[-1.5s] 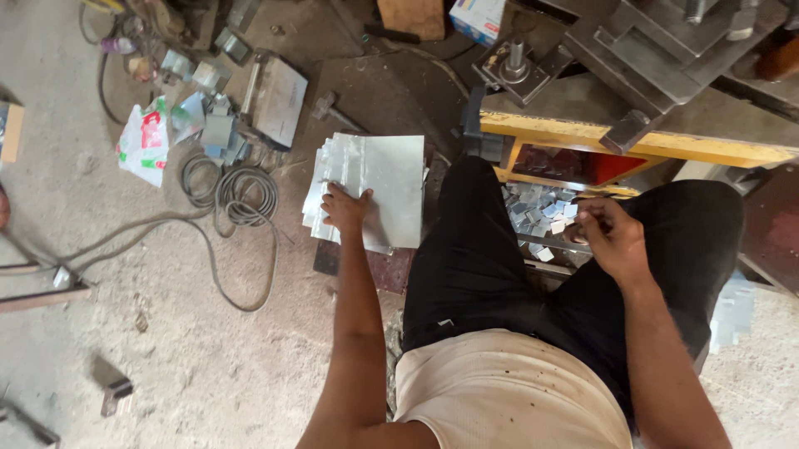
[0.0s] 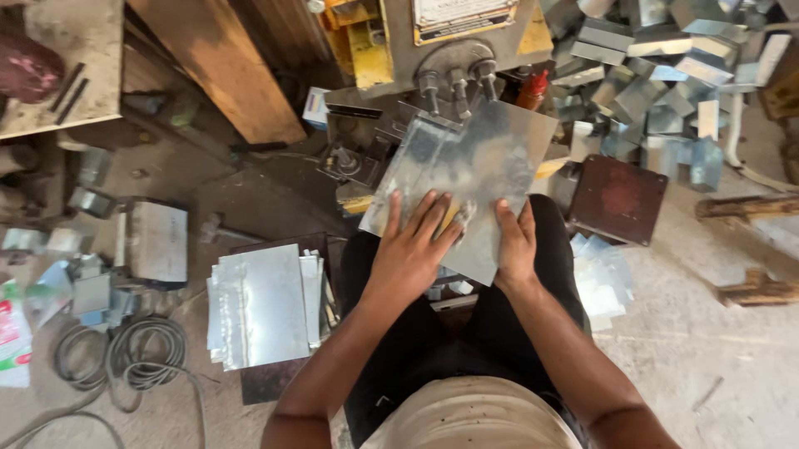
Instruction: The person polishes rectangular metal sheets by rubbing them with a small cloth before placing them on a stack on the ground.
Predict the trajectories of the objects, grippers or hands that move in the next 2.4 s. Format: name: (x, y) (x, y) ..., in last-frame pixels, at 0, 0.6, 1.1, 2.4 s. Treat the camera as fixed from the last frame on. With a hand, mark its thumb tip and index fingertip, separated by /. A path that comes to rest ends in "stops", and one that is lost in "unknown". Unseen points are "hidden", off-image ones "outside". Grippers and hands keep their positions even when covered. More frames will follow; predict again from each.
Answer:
rectangular metal sheet: (459, 185) (442, 234) (456, 206) (471, 200)
small crumpled whitish cloth strip: (462, 220) hidden hidden (453, 279)
left hand: (444, 257)/(456, 230) (415, 294)/(407, 277) (450, 239)/(440, 222) (450, 340)/(468, 274)
right hand: (503, 208)/(502, 189) (490, 278)/(485, 256) (506, 204)/(500, 192) (518, 225)/(507, 213)

